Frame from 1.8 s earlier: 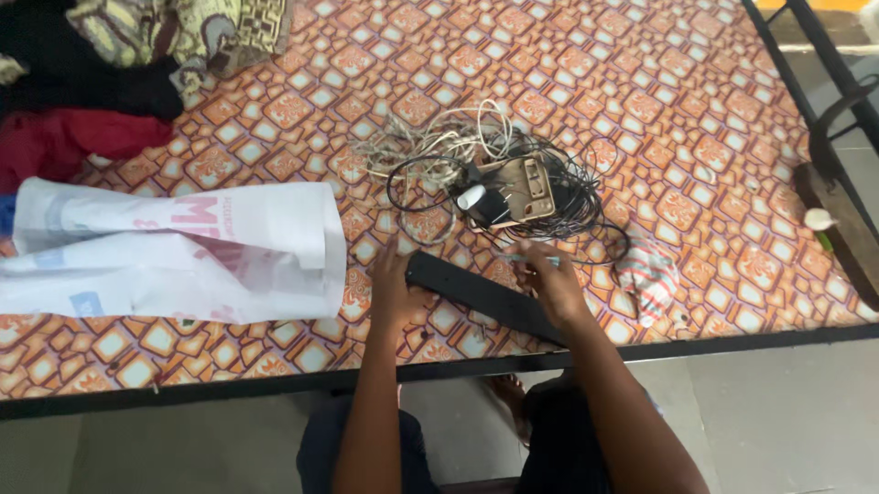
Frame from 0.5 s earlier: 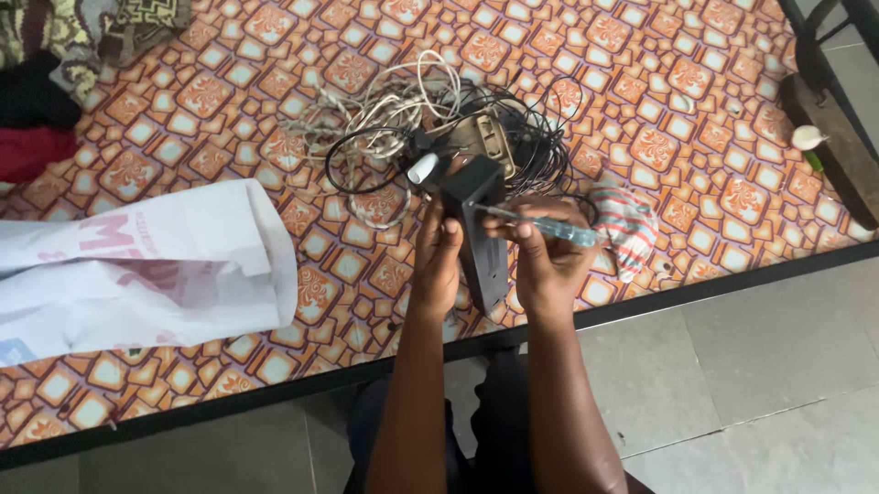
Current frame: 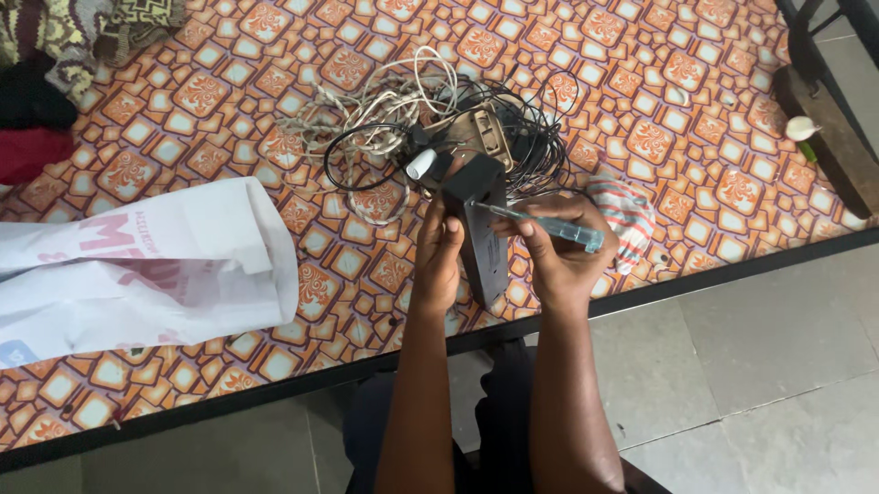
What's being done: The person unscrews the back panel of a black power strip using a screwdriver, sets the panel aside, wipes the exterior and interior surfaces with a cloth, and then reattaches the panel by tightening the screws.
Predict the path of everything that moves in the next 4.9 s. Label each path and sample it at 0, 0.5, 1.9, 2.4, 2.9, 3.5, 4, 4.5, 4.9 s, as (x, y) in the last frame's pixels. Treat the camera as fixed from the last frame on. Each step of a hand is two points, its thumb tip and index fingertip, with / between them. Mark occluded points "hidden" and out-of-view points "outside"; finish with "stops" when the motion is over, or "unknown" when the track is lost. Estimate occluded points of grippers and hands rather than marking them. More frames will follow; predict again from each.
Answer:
black power strip: (479, 231) (475, 229) (476, 228) (476, 227) (486, 228) (497, 228) (488, 230) (490, 231) (507, 232)
screwdriver with clear blue handle: (543, 224) (537, 226) (531, 239) (530, 221) (550, 223) (570, 219) (545, 230) (548, 229) (573, 239)
left hand: (455, 221)/(457, 166) (447, 220)/(451, 167) (451, 220)/(451, 169) (462, 224)/(459, 170) (478, 228)/(479, 183) (494, 232)/(485, 183) (481, 236)/(475, 191) (484, 241)/(476, 193) (504, 245)/(504, 197)
right hand: (521, 221)/(532, 212) (509, 227)/(521, 216) (504, 237)/(498, 233) (484, 214)/(490, 199) (503, 213)/(513, 191) (522, 212)/(526, 203) (500, 221)/(510, 210) (506, 227)/(515, 213) (528, 232)/(537, 217)

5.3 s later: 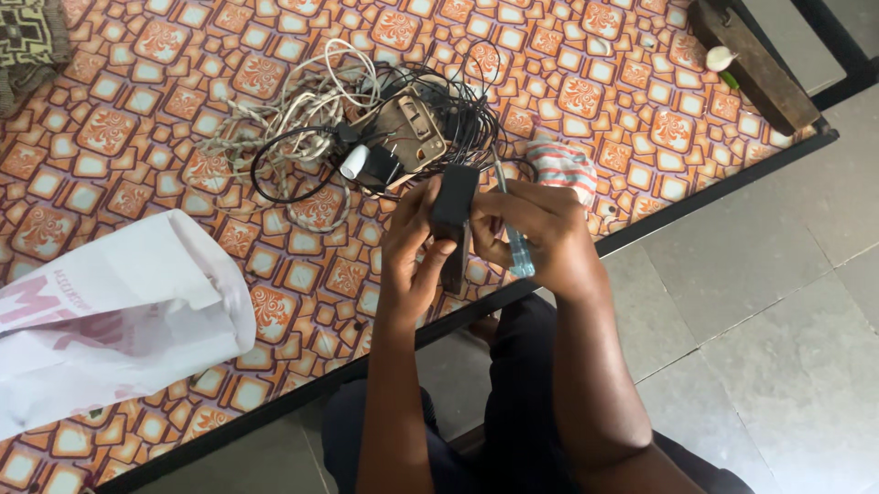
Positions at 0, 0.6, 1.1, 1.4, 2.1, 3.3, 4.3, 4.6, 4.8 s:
black power strip: (453, 225) (442, 222) (442, 226) (443, 226) (446, 227) (441, 227) (391, 235) (354, 257) (343, 253)
screwdriver with clear blue handle: (510, 217) (523, 223) (522, 219) (523, 215) (530, 210) (519, 234) (455, 212) (388, 229) (367, 236)
left hand: (457, 238)/(440, 182) (431, 237)/(406, 181) (431, 239)/(407, 185) (433, 242)/(414, 188) (435, 242)/(415, 189) (433, 241)/(415, 189) (382, 224)/(356, 170) (330, 246)/(298, 193) (316, 246)/(285, 196)
right hand: (477, 225)/(476, 207) (506, 220)/(499, 200) (499, 226)/(504, 215) (505, 221)/(506, 211) (515, 208)/(510, 207) (490, 254)/(489, 246) (427, 209)/(433, 199) (383, 208)/(376, 213) (346, 218)/(352, 201)

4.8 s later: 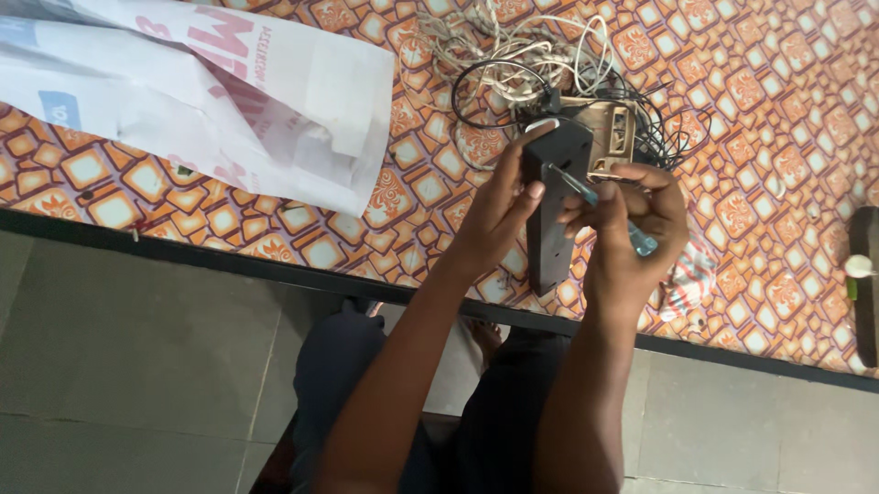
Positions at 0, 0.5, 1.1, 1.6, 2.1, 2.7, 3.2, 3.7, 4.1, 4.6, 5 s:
black power strip: (555, 206) (534, 206) (532, 206) (599, 212) (635, 221) (635, 222) (616, 207) (620, 212) (611, 215) (566, 217) (521, 239)
screwdriver with clear blue handle: (604, 209) (573, 205) (557, 191) (662, 212) (715, 221) (719, 218) (689, 208) (669, 197) (669, 198) (653, 184) (580, 222)
left hand: (543, 184)/(547, 128) (512, 187)/(503, 133) (509, 192)/(498, 139) (571, 207)/(568, 148) (601, 216)/(604, 160) (607, 227)/(607, 165) (581, 217)/(583, 157) (591, 217)/(579, 156) (578, 215)/(571, 155) (515, 198)/(505, 154) (461, 222)/(449, 173)
right hand: (607, 183)/(615, 174) (545, 204)/(561, 200) (562, 205)/(545, 198) (641, 215)/(638, 203) (655, 242)/(661, 227) (634, 219)/(650, 204) (612, 210)/(629, 197) (602, 208)/(622, 187) (599, 203)/(614, 189) (612, 219)/(620, 165) (572, 238)/(578, 220)

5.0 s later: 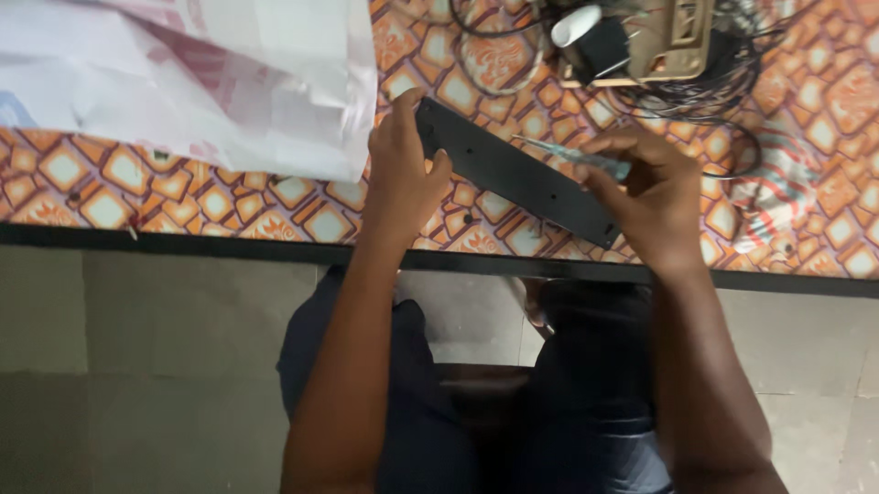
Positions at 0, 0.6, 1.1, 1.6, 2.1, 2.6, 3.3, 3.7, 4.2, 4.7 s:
black power strip: (514, 173) (513, 180) (528, 114) (523, 118) (499, 197) (499, 197) (493, 182) (529, 168) (532, 160) (530, 160)
screwdriver with clear blue handle: (577, 156) (604, 144) (550, 220) (544, 174) (481, 101) (412, 134) (376, 149) (353, 158) stops
red and white striped cloth: (775, 185) (775, 185) (775, 185) (775, 185) (775, 185) (711, 213) (872, 200) (793, 84) (503, 118) (524, 114)
left hand: (442, 154)/(417, 89) (466, 190)/(478, 126) (463, 154)/(449, 90) (462, 168)/(447, 105) (452, 142)/(461, 102) (413, 170)/(393, 123) (411, 179)/(391, 121) (487, 169)/(456, 83) (512, 150)/(492, 77) (523, 169)/(500, 76)
right hand: (580, 168)/(588, 142) (603, 132)/(588, 142) (543, 229)/(544, 216) (522, 182)/(532, 171) (683, 127)/(691, 110) (697, 180)/(712, 152) (855, 157)/outside (835, 92)/(877, 66) (489, 190)/(471, 168) (560, 137)/(543, 131)

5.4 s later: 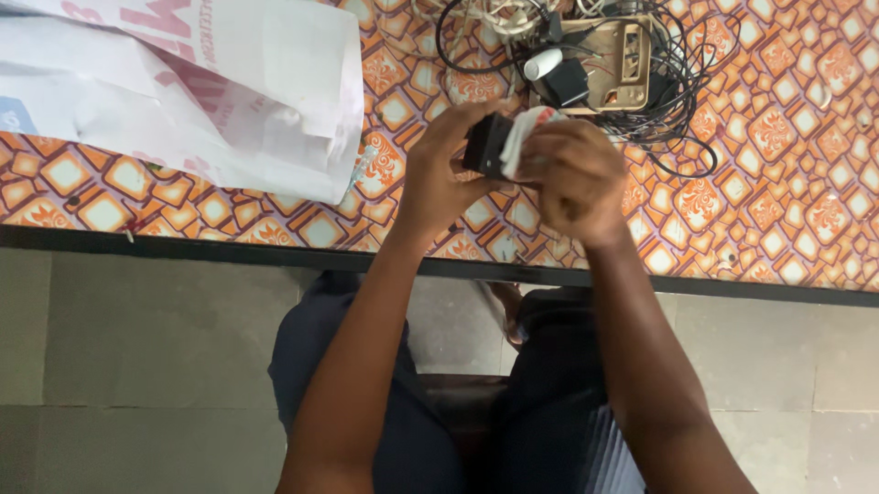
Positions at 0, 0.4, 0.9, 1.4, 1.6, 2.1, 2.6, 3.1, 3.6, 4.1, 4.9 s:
black power strip: (533, 162) (536, 160) (533, 154) (556, 166) (553, 164) (557, 156) (570, 144) (581, 144) (631, 152) (627, 149) (610, 145)
red and white striped cloth: (529, 140) (524, 147) (561, 151) (532, 123) (552, 134) (623, 149) (606, 134) (641, 154) (654, 134) (652, 140) (693, 125)
left hand: (519, 180)/(502, 99) (526, 178)/(510, 90) (516, 182)/(501, 92) (518, 182)/(498, 93) (509, 179)/(491, 89) (516, 176)/(499, 86) (487, 160)/(459, 93) (492, 154)/(457, 102) (500, 125)/(483, 123) (472, 121)/(472, 144) (488, 130)/(491, 151)
right hand: (548, 164)/(530, 163) (511, 181)/(520, 162) (566, 182)/(558, 160) (513, 161)/(503, 158) (527, 176)/(519, 170) (599, 163)/(594, 149) (552, 184)/(541, 151) (605, 191)/(603, 161) (560, 173)/(570, 149) (582, 174)/(579, 156) (644, 148)/(650, 123)

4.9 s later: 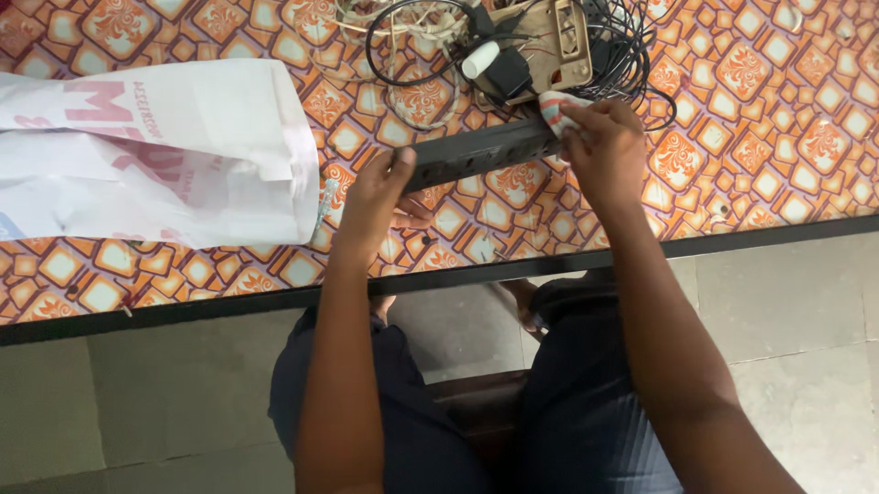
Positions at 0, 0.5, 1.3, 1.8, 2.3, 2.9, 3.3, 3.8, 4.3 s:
black power strip: (492, 148) (502, 154) (496, 151) (496, 154) (491, 156) (481, 164) (468, 169) (492, 182) (471, 188)
red and white striped cloth: (564, 114) (433, 154) (513, 151) (560, 163) (529, 170) (424, 150) (474, 123) (402, 154) (518, 180)
left hand: (401, 149)/(418, 164) (404, 144)/(424, 181) (398, 142)/(416, 187) (397, 146)/(412, 191) (394, 148)/(412, 190) (382, 154)/(401, 185) (388, 159)/(395, 159) (400, 166)/(404, 148) (411, 179)/(389, 143)
right hand: (568, 129)/(566, 105) (445, 192)/(425, 179) (537, 168)/(525, 146) (568, 157)/(562, 134) (511, 157)/(523, 132) (431, 193)/(417, 155) (478, 149)/(476, 111) (425, 188)/(404, 158) (540, 201)/(511, 177)

